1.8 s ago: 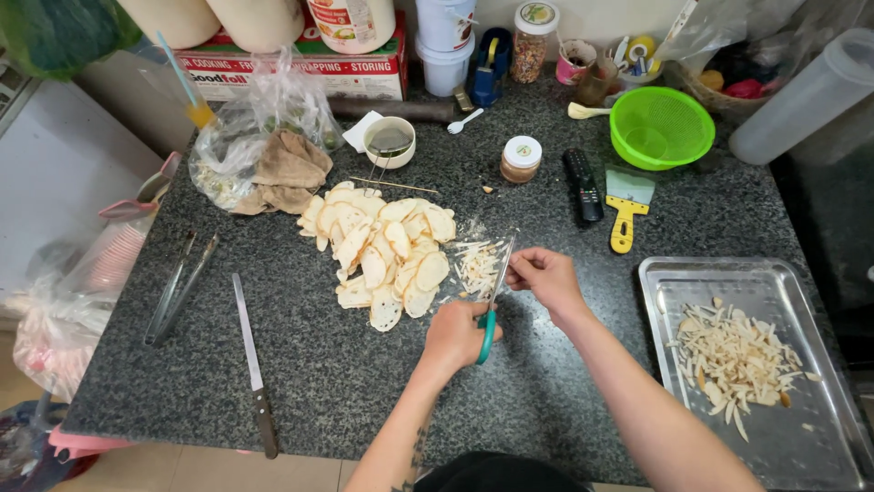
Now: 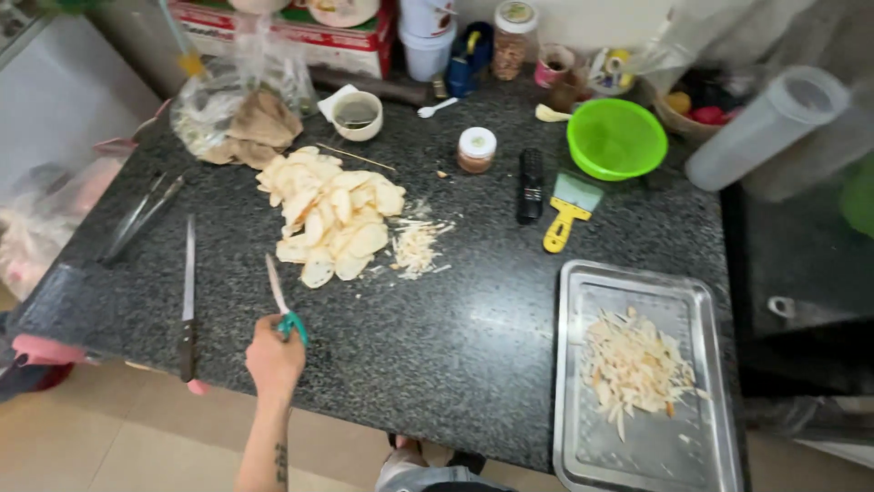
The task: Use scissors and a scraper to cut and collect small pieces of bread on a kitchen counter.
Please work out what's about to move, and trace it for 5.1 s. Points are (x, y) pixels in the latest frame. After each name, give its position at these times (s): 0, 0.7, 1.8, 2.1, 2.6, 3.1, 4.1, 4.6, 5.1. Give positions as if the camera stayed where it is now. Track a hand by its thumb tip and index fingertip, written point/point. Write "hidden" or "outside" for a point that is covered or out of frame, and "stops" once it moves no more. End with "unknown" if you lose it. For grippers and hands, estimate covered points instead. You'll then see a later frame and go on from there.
teal-handled scissors: (283, 306) (229, 290) stops
long knife with wooden handle: (188, 301) (197, 299) (330, 271) (336, 266) (328, 274) (343, 249) (327, 211) (357, 251) (349, 241)
yellow-handled scraper: (569, 210) (569, 210) (574, 209) (580, 194) (489, 257) (493, 274) (487, 276) stops
left hand: (292, 335)/(281, 323) (234, 316)/(221, 313) (330, 283)/(326, 275) (345, 294)/(345, 284) (336, 309)/(334, 299) (352, 280)/(350, 279) (323, 239)/(319, 234) (357, 283)/(354, 278) (333, 272)/(330, 267)
right hand: outside/(852, 465) (473, 225)/(472, 218) (552, 223)/(589, 217) (560, 214)/(600, 195) (491, 287)/(517, 245) (494, 297)/(513, 264) (493, 300)/(505, 263) stops

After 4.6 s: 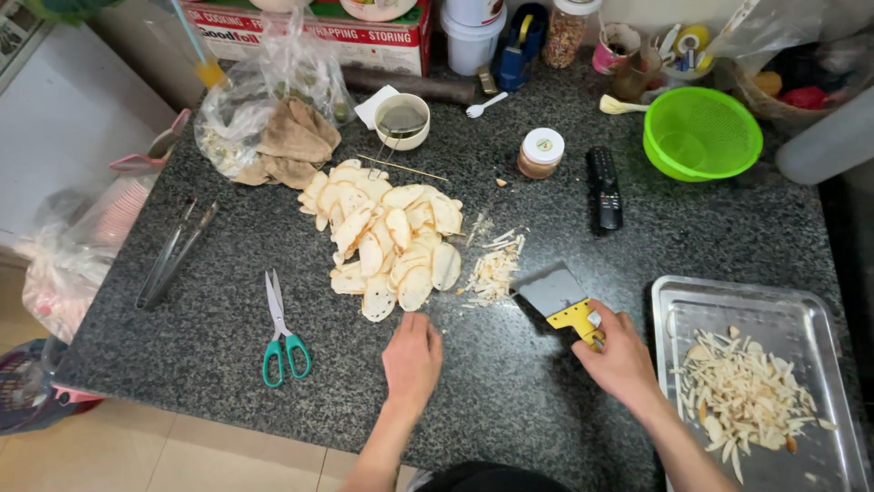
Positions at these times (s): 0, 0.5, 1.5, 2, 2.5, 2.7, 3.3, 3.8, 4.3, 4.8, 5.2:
long knife with wooden handle: (425, 291) (415, 280) (437, 284) (434, 291) (446, 305) (418, 299) (419, 287) (437, 272) (461, 238) (475, 245) (461, 280)
yellow-handled scraper: (569, 313) (574, 317) (579, 316) (585, 315) (583, 314) (581, 314) (583, 316) (601, 318) (602, 312) (621, 293) (628, 236)
left hand: (430, 330)/(427, 325) (403, 319)/(400, 313) (435, 321)/(433, 317) (435, 329)/(433, 324) (443, 346)/(441, 338) (425, 336)/(423, 332) (421, 325)/(419, 322) (437, 313)/(434, 309) (456, 273)/(453, 270) (463, 277)/(465, 274) (450, 307)/(451, 307)
right hand: (584, 346)/(592, 302) (589, 355)/(596, 305) (590, 350)/(601, 307) (601, 351)/(605, 309) (602, 349)/(607, 305) (600, 350)/(604, 308) (602, 350)/(605, 307) (623, 353)/(623, 311) (622, 347)/(621, 308) (641, 325)/(639, 287) (647, 257)/(652, 230)

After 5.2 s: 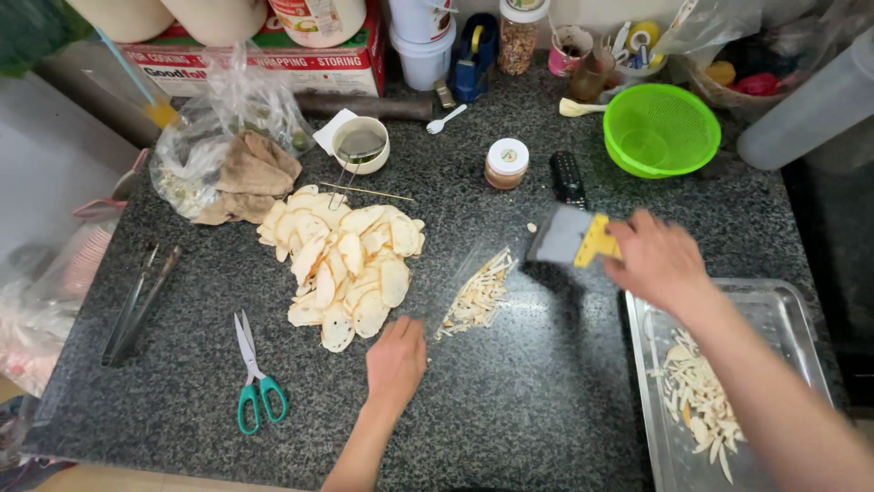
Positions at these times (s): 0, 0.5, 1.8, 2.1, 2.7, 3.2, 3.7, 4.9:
long knife with wooden handle: (427, 303) (413, 312) (408, 331) (453, 334) (462, 357) (455, 356) (447, 343) (558, 424)
yellow-handled scraper: (591, 241) (524, 194) (567, 290) (598, 308) (549, 338) (534, 336) (570, 341) outside
small heap of cut bread strips: (478, 295) (478, 295) (478, 295) (478, 295) (494, 327) (497, 322) (523, 312) (730, 408)
left hand: (418, 333)/(420, 332) (402, 352)/(404, 341) (409, 375)/(409, 364) (448, 379)/(447, 372) (460, 399)/(458, 396) (450, 398)/(449, 384) (436, 387)/(433, 375) (543, 468)/(540, 452)
right hand: (611, 262)/(614, 233) (552, 193)/(555, 190) (591, 314)/(589, 308) (624, 327)/(618, 312) (580, 354)/(570, 340) (564, 350)/(548, 340) (604, 365)/(585, 347) outside

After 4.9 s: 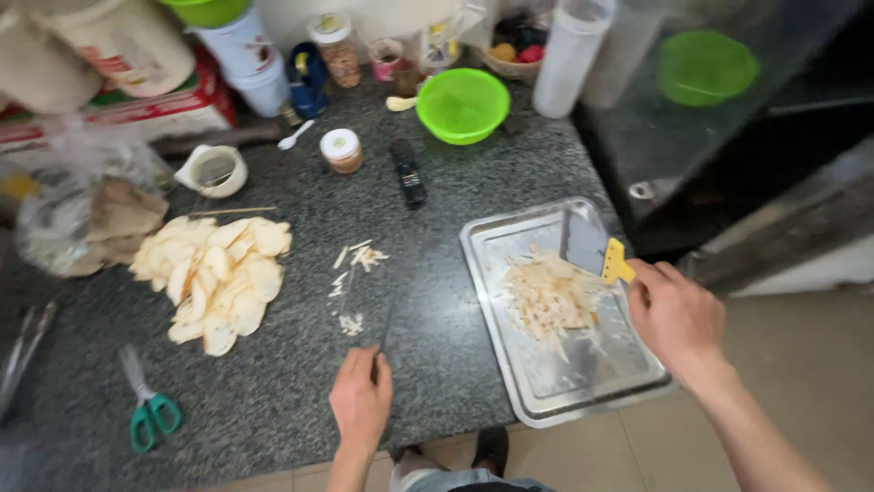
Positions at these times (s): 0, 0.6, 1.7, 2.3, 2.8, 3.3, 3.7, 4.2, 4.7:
long knife with wooden handle: (388, 325) (293, 301) (316, 359) (358, 333) (364, 330) (415, 307) (542, 305) (575, 315) (360, 352)
yellow-handled scraper: (612, 260) (460, 295) (418, 288) (411, 306) (412, 309) (468, 298) (628, 297) (645, 302) (500, 322)
left hand: (380, 361)/(378, 351) (291, 332)/(291, 328) (322, 396)/(321, 389) (358, 372)/(355, 366) (359, 372)/(357, 364) (405, 357)/(403, 344) (521, 341)/(521, 341) (559, 361)/(558, 358) (359, 385)/(357, 373)
right hand: (639, 286)/(636, 265) (476, 297)/(479, 293) (434, 281)/(432, 279) (432, 304)/(429, 301) (435, 310)/(432, 305) (496, 304)/(491, 296) (649, 300)/(649, 304) (681, 310)/(672, 303) (531, 324)/(522, 319)

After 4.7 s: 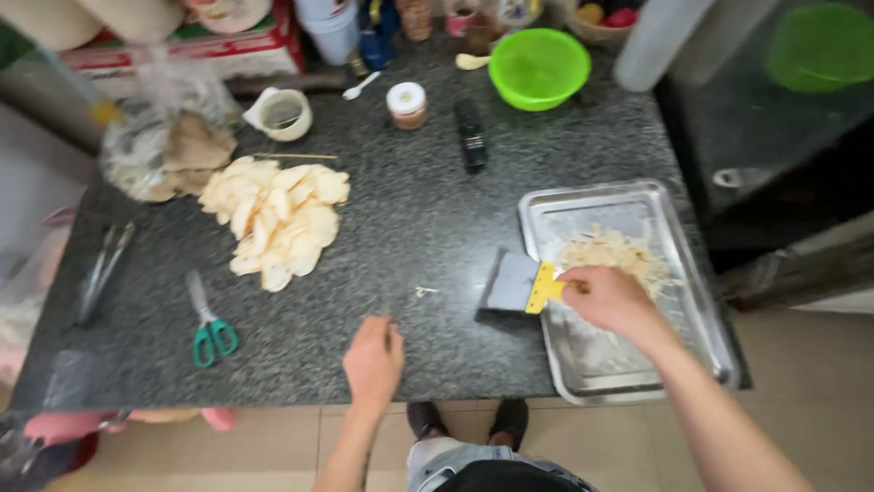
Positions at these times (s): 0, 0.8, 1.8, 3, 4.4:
long knife with wooden handle: (395, 301) (402, 315) (606, 296) (266, 297) (159, 303)
yellow-handled scraper: (539, 287) (451, 303) (696, 313) (430, 230) (438, 154)
left hand: (391, 332)/(390, 320) (391, 359)/(390, 351) (578, 331)/(578, 327) (288, 345)/(259, 334) (200, 328)/(190, 315)
right hand: (574, 292)/(563, 287) (489, 311)/(483, 305) (717, 340)/(709, 326) (456, 256)/(466, 232) (335, 222)/(340, 219)

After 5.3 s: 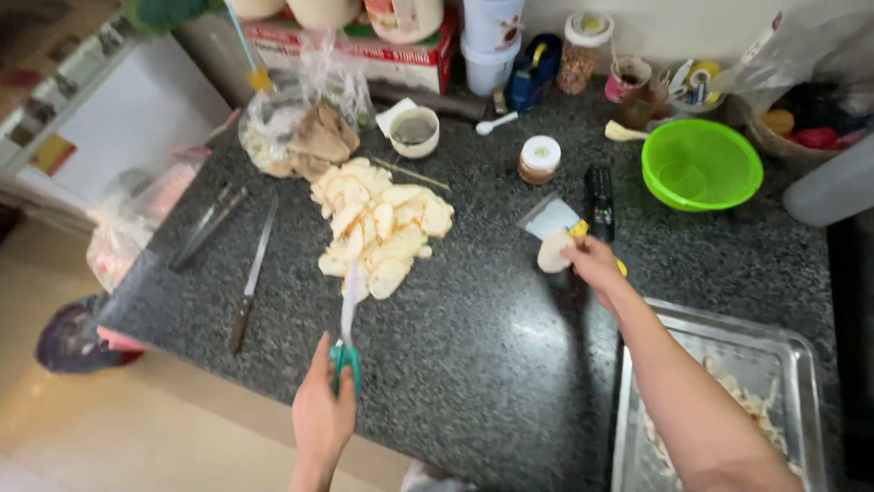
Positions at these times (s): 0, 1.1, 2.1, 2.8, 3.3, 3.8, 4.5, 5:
teal-handled scissors: (345, 339) (461, 308) (475, 317) stops
oval bread slice: (554, 251) (526, 267) (526, 291) (515, 298) stops
left hand: (345, 377)/(324, 341) (466, 331)/(456, 309) (469, 343)/(470, 317) (471, 344)/(470, 327) (472, 350)/(475, 332) (471, 350)/(470, 328) (472, 351)/(473, 329) (474, 352)/(476, 330)
right hand: (566, 253)/(565, 248) (537, 265)/(537, 265) (519, 283)/(518, 282) (502, 290)/(509, 293) (500, 292)/(507, 294) (507, 283)/(512, 286) (504, 289)/(509, 289) (503, 288)/(509, 292)

